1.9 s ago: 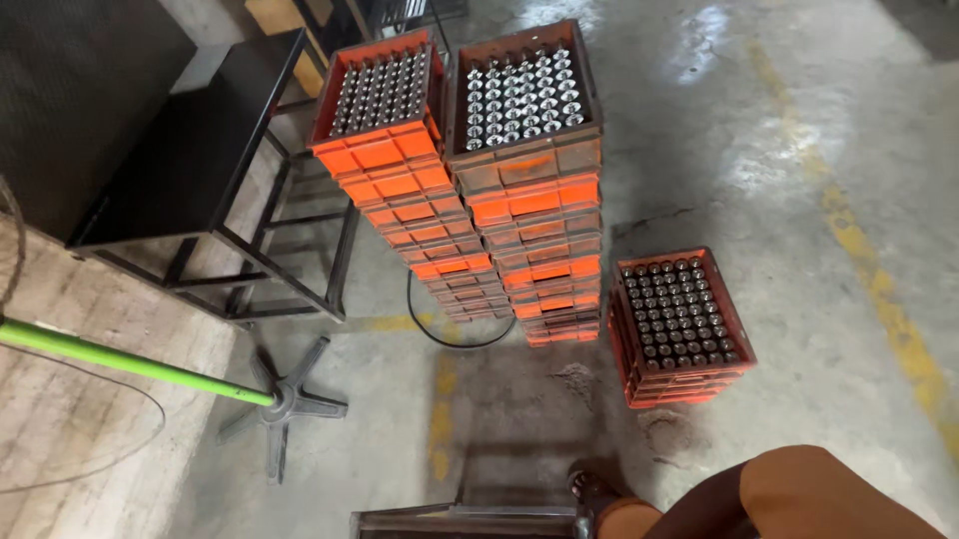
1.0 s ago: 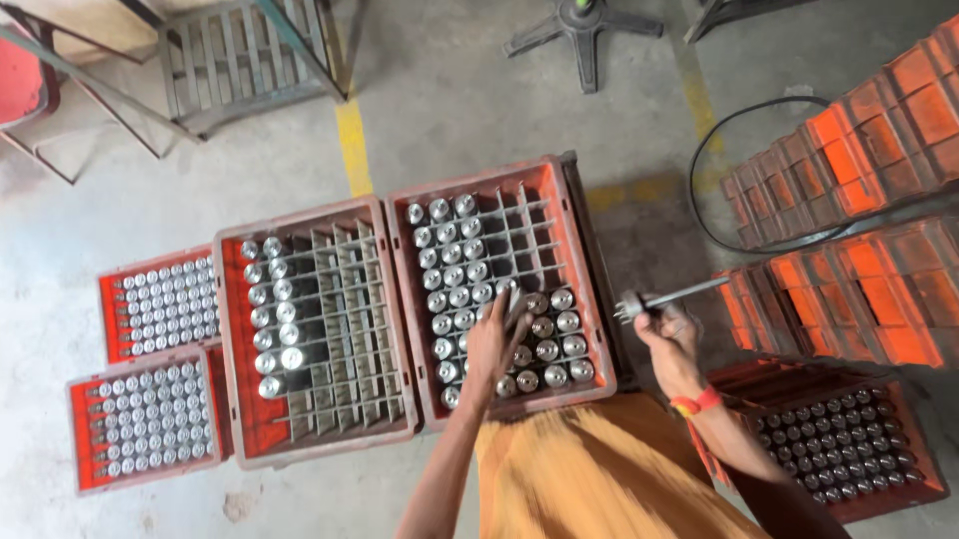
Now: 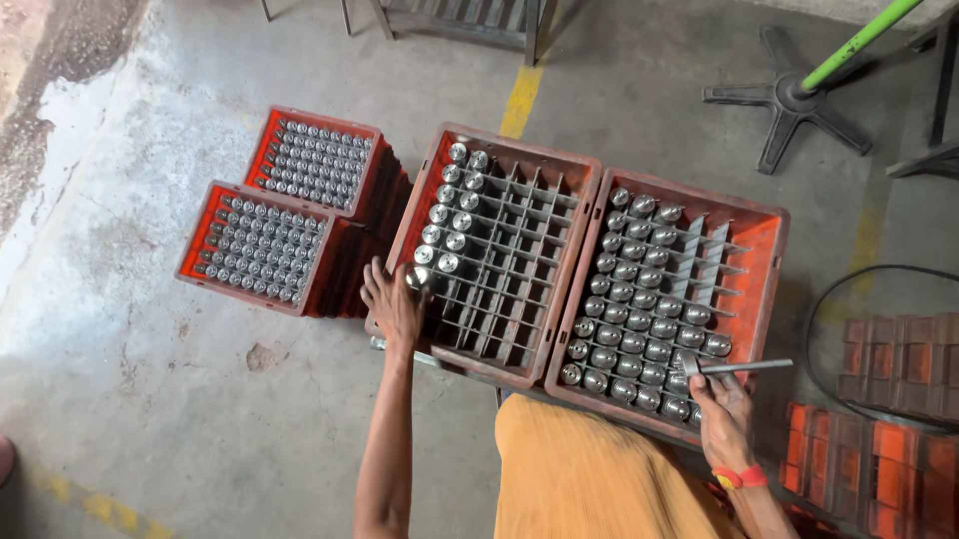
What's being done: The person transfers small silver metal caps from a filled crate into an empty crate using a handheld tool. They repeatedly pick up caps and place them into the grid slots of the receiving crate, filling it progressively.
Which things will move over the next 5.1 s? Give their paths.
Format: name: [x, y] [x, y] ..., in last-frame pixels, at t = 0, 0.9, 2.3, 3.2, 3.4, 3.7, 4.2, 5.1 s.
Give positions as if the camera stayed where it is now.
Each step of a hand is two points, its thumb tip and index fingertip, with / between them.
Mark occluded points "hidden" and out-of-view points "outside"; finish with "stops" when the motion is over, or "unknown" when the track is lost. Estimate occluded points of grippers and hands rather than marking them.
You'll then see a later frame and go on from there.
metal gauge tool with long rod handle: [722, 367] [652, 382] [710, 402] [662, 396] [674, 406] [775, 402] [748, 435] [659, 389]
silver metal cap: [417, 277] [600, 403] [724, 328] stops
silver metal cap: [448, 262] [448, 262] [447, 267] [622, 405] [644, 417] [661, 319] [677, 287] [677, 287]
silver metal cap: [424, 255] [424, 255] [424, 255] [424, 255] [424, 255] [424, 255] [424, 255] [516, 336]
left hand: [427, 289]/[406, 268] [614, 424]/[601, 405] [451, 276]/[434, 253] [623, 426]/[615, 398] [648, 442]/[637, 409] [646, 340]/[642, 306] [537, 301]/[543, 280] [540, 342]/[530, 350]
right hand: [692, 380]/[697, 364] [625, 412]/[628, 380] [674, 416]/[681, 397] [636, 419]/[639, 390] [655, 427]/[653, 398] [727, 408]/[736, 390] [709, 438]/[713, 426] [628, 406]/[631, 387]

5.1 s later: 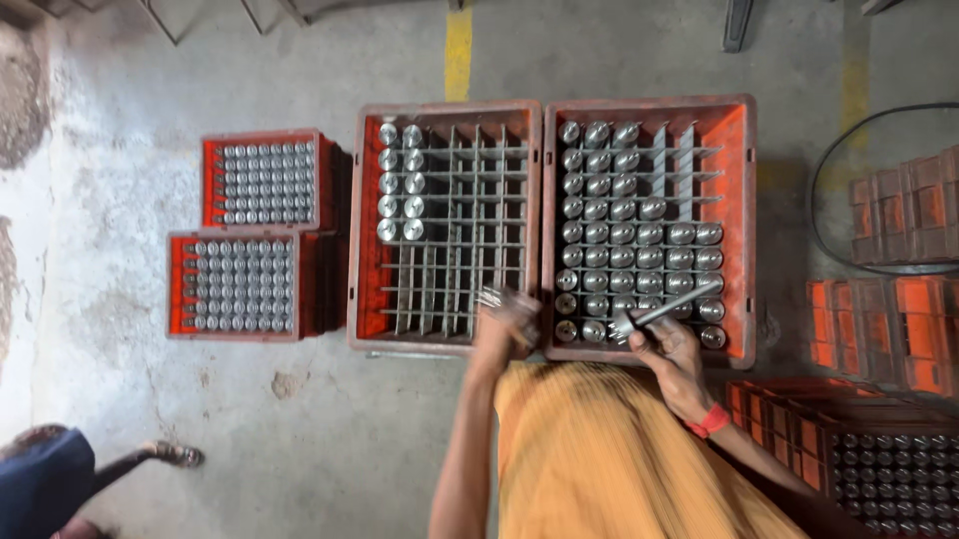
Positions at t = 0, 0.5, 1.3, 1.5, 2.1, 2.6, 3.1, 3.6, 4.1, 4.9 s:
metal gauge tool with long rod handle: [659, 311] [685, 335] [842, 313] [806, 317] [733, 305] [673, 287] [666, 280] [665, 282] [663, 277] [656, 284]
silver metal cap: [499, 302] [639, 357] [674, 213] [680, 210] [679, 199] stops
left hand: [527, 300]/[520, 310] [653, 373]/[638, 348] [653, 234]/[673, 201] [639, 250]/[656, 217] [451, 253]/[424, 236] [523, 276]/[506, 268] [522, 274]/[502, 265] [520, 280]/[499, 260] stops
right hand: [632, 337]/[632, 317] [660, 366]/[658, 333] [796, 325]/[809, 305] [763, 332]/[772, 312] [694, 321]/[699, 303] [635, 297]/[656, 269] [627, 290]/[649, 263] [628, 291]/[647, 266] [623, 286]/[642, 261] [625, 296]/[641, 273]

